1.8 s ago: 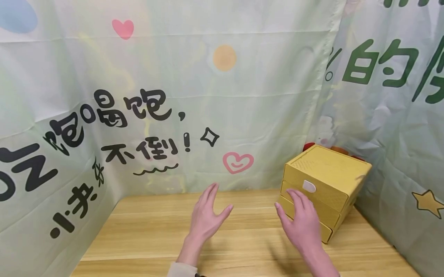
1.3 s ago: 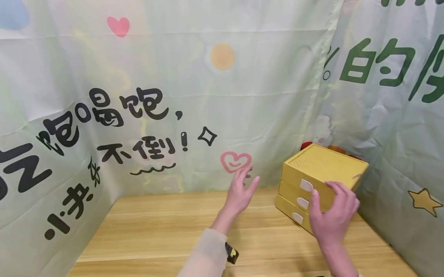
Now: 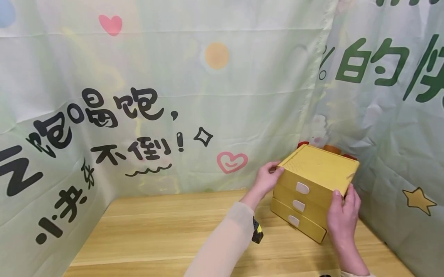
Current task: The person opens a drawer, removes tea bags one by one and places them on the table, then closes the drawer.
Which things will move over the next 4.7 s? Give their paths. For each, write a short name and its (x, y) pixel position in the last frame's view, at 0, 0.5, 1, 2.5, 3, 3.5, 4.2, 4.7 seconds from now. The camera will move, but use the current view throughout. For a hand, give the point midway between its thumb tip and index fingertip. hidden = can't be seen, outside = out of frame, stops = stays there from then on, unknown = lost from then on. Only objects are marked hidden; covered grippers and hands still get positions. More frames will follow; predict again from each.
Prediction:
yellow three-drawer organizer: (315, 190) (300, 193) (277, 195) (215, 195) (214, 194) (214, 190) stops
yellow drawer with white handle: (305, 189) (295, 195) (275, 201) (218, 199) stops
left hand: (287, 165) (275, 173) (253, 182) (196, 187) (194, 181) stops
right hand: (353, 189) (342, 191) (317, 189) (253, 179) (252, 179) (238, 193) (220, 205) (222, 201)

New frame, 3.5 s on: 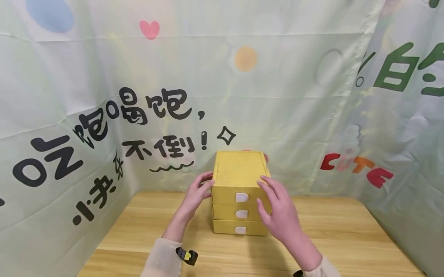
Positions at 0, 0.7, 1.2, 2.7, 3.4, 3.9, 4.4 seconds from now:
yellow drawer with white handle: (241, 197) (242, 197) (242, 197) (243, 203) (244, 208) (244, 212) (244, 216)
right hand: (262, 191) (243, 203) (245, 198) (248, 209) (246, 219) (243, 229) (244, 237)

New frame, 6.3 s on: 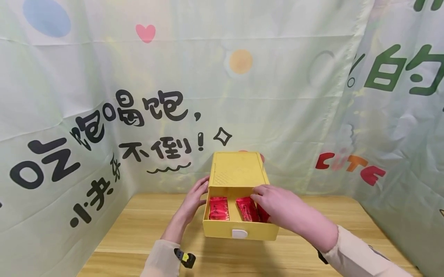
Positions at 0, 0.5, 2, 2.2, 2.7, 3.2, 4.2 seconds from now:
red tea bag packet: (263, 213) (262, 214) (256, 199) (257, 198) (260, 200) (272, 199) (294, 205)
right hand: (265, 211) (269, 213) (265, 199) (266, 200) (270, 203) (282, 205) (304, 210)

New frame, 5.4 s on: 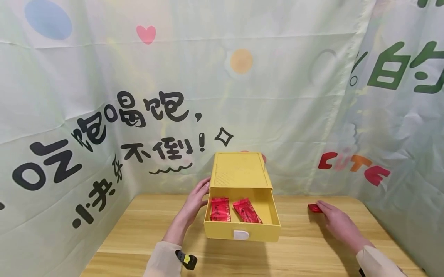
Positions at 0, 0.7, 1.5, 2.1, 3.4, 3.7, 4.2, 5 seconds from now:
right hand: (326, 212) (325, 215) (322, 212) (315, 207) (277, 203) (267, 207) (260, 209) (250, 218)

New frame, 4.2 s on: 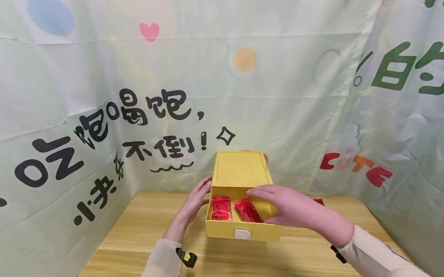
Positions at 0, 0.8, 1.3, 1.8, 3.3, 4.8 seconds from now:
red tea bag packet: (248, 211) (248, 212) (248, 212) (248, 211) (249, 203) (277, 191)
right hand: (261, 209) (252, 218) (252, 216) (250, 214) (251, 208) (283, 194)

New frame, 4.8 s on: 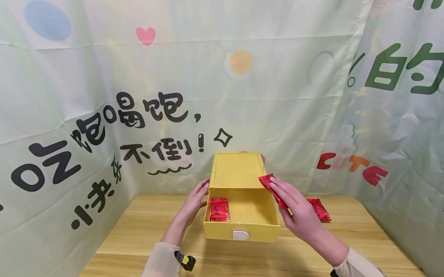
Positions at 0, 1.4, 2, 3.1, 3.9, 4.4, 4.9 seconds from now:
red tea bag packet: (273, 191) (296, 197) (299, 199) (300, 207) (300, 210) (298, 206) (298, 206)
right hand: (279, 194) (304, 201) (307, 203) (305, 210) (301, 211) (295, 200) (290, 191)

